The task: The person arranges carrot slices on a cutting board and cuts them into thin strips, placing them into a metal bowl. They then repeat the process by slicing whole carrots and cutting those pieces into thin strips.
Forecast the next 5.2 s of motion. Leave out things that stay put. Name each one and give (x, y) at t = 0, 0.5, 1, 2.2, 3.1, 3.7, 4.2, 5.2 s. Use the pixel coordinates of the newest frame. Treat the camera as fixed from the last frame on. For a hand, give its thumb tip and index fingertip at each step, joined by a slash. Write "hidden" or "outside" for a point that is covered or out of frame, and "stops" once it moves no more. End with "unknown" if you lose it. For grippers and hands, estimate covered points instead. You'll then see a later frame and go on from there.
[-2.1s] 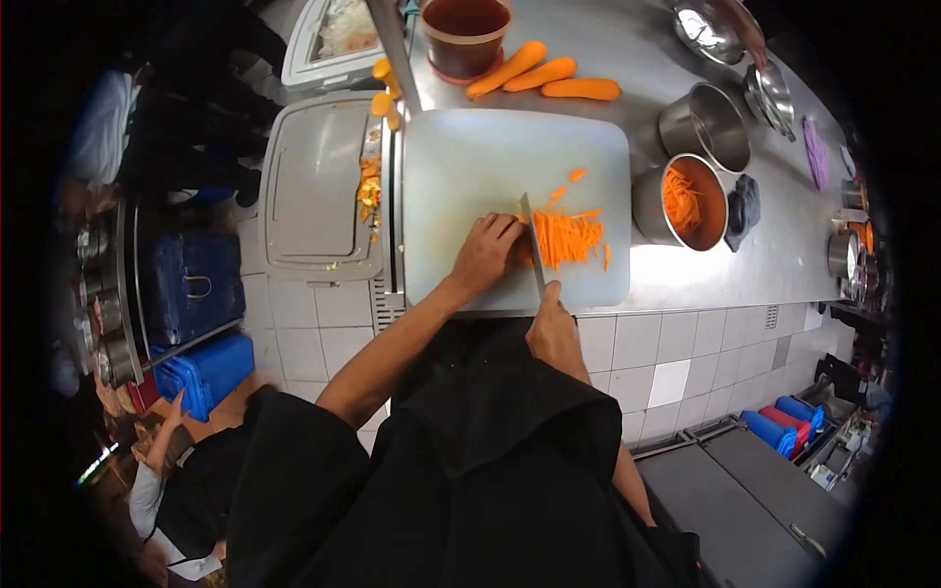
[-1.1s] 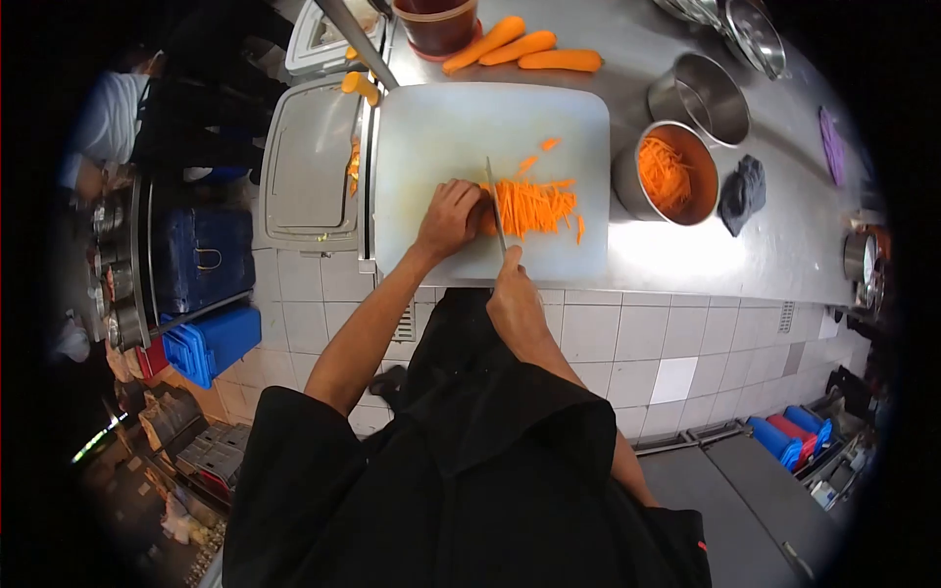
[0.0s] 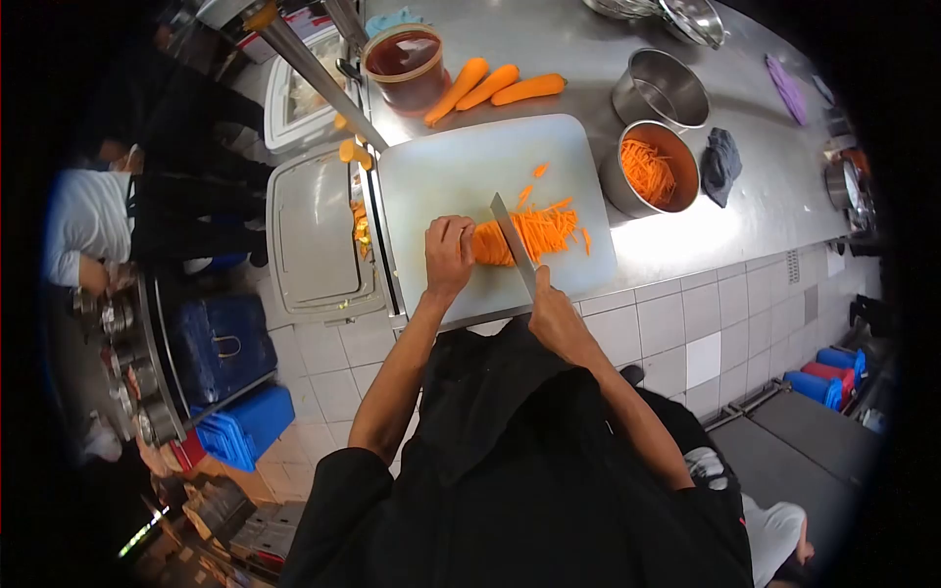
steel cleaver: (516, 247) (505, 247) (503, 246) (501, 252) (502, 253) (495, 258) (492, 255) (486, 249)
left hand: (470, 229)/(471, 225) (480, 249)/(492, 233) (479, 247)/(492, 232) (477, 251)/(486, 233) (476, 252)/(484, 238) stops
right hand: (544, 303)/(545, 281) (531, 315)/(531, 293) (525, 320)/(526, 298) (524, 316)/(524, 295) (525, 325)/(528, 303) (520, 326)/(521, 304) (517, 318)/(517, 295) (511, 314)/(513, 286)

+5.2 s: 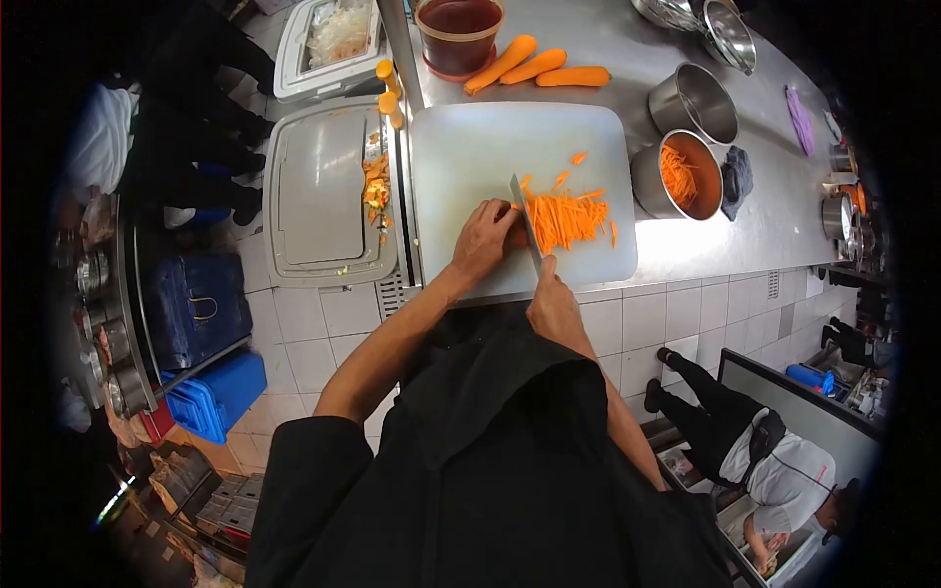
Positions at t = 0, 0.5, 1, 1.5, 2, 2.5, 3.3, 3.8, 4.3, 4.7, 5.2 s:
left hand: (505, 230)/(516, 214) (507, 223)/(512, 212) (501, 226)/(509, 218) (504, 227)/(511, 214) (494, 231)/(507, 216) (493, 231)/(505, 216) (490, 236)/(499, 225) (488, 232)/(497, 222) stops

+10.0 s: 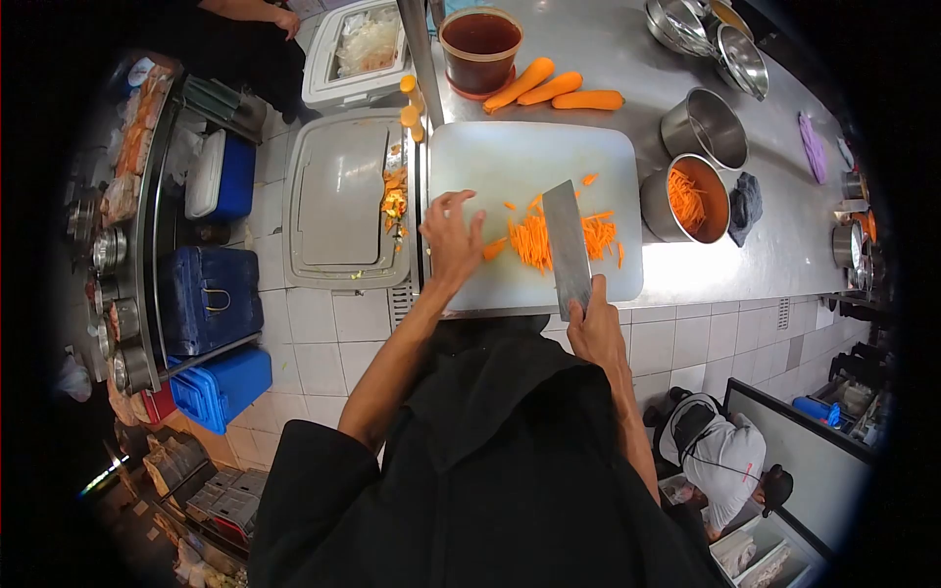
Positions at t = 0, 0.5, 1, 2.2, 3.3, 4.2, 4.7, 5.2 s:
steel cleaver: (568, 248) (534, 252) (550, 254) (522, 251) (523, 251) (519, 248) (514, 253) (514, 258)
left hand: (486, 219)/(470, 195) (483, 247)/(486, 232) (493, 240)/(492, 221) (486, 244)/(488, 238) stops
right hand: (573, 303)/(587, 288) (550, 305)/(562, 289) (559, 310)/(572, 290) (535, 316)/(551, 283) (532, 314)/(549, 287) (538, 309)/(542, 291) (535, 324)/(538, 299) (531, 327)/(536, 305)

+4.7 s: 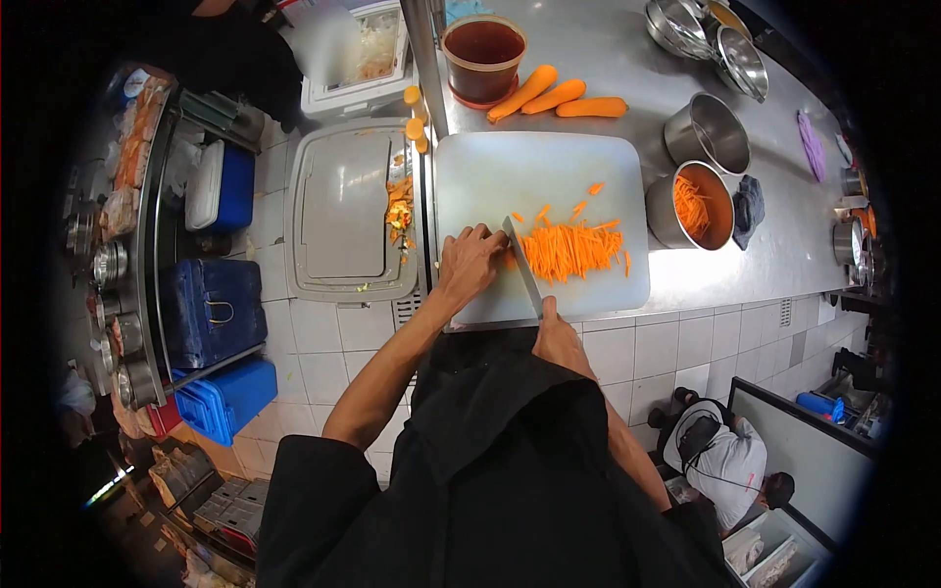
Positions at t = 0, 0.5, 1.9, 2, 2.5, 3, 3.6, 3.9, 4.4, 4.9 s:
steel cleaver: (523, 266) (523, 271) (522, 269) (518, 269) (560, 271) (571, 272) (656, 261) (626, 269) (610, 275) (611, 286)
pile of thin carrot strips: (569, 250) (569, 250) (569, 250) (569, 250) (569, 250) (569, 250) (569, 250) (610, 258) (622, 245) (627, 243)
left hand: (493, 260)/(502, 245) (493, 255)/(501, 248) (489, 256)/(497, 249) (489, 258)/(497, 251) (496, 208)/(526, 221) (526, 201)/(567, 221) (544, 230)/(549, 233) (540, 243)/(515, 216) (616, 251)/(598, 218) (622, 246)/(616, 219)
right hand: (545, 337)/(548, 311) (542, 340)/(546, 318) (540, 335)/(546, 316) (535, 331)/(543, 314) (566, 321)/(576, 307) (579, 316)/(586, 302) (656, 303)/(666, 294) (631, 313)/(638, 301) (610, 319)/(623, 307) (605, 315)/(613, 306)

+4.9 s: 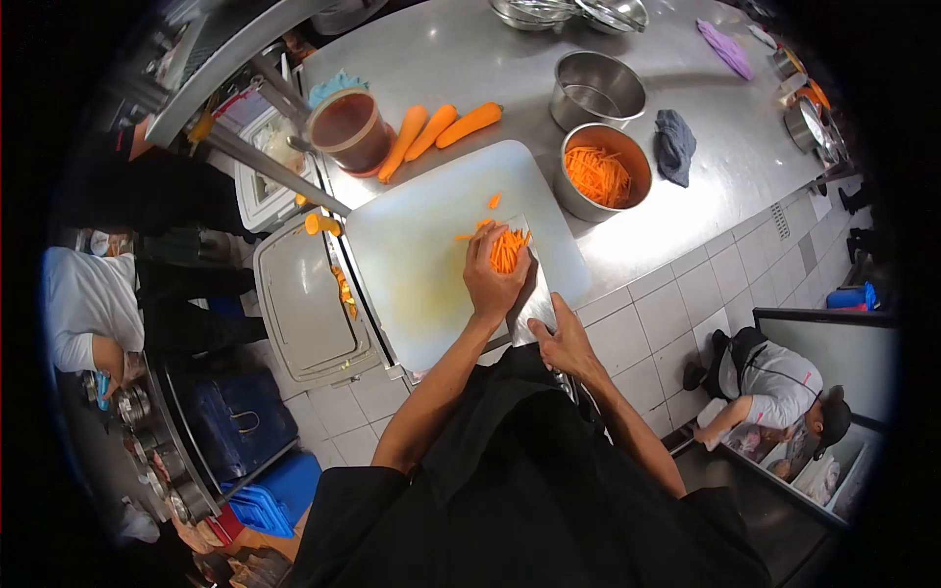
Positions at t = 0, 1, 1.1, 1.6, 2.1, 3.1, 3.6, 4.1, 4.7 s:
steel cleaver: (529, 291) (673, 189) (673, 188) (666, 185) (672, 188) (502, 258) (535, 282) (558, 284) (496, 300)
pile of thin carrot strips: (506, 250) (610, 176) (613, 182) (600, 178) stops
small bunch of carrot scraps: hidden (506, 291) (506, 291) (506, 291) (506, 291) (478, 278) (465, 291) (479, 292) (473, 287)
left hand: (521, 250)/(503, 228) (615, 174)/(611, 167) (615, 188)/(607, 186) (631, 203)/(615, 167) (616, 184)/(608, 154) (425, 248)/(429, 232) (487, 240)/(466, 205) (478, 274)/(480, 251) (492, 269)/(462, 246)
right hand: (531, 321)/(542, 308) (675, 230)/(679, 221) (675, 229)/(679, 219) (670, 226)/(671, 218) (677, 232)/(679, 223) (543, 312)/(533, 288) (587, 322)/(563, 301) (576, 315)/(582, 312) (500, 333)/(515, 327)

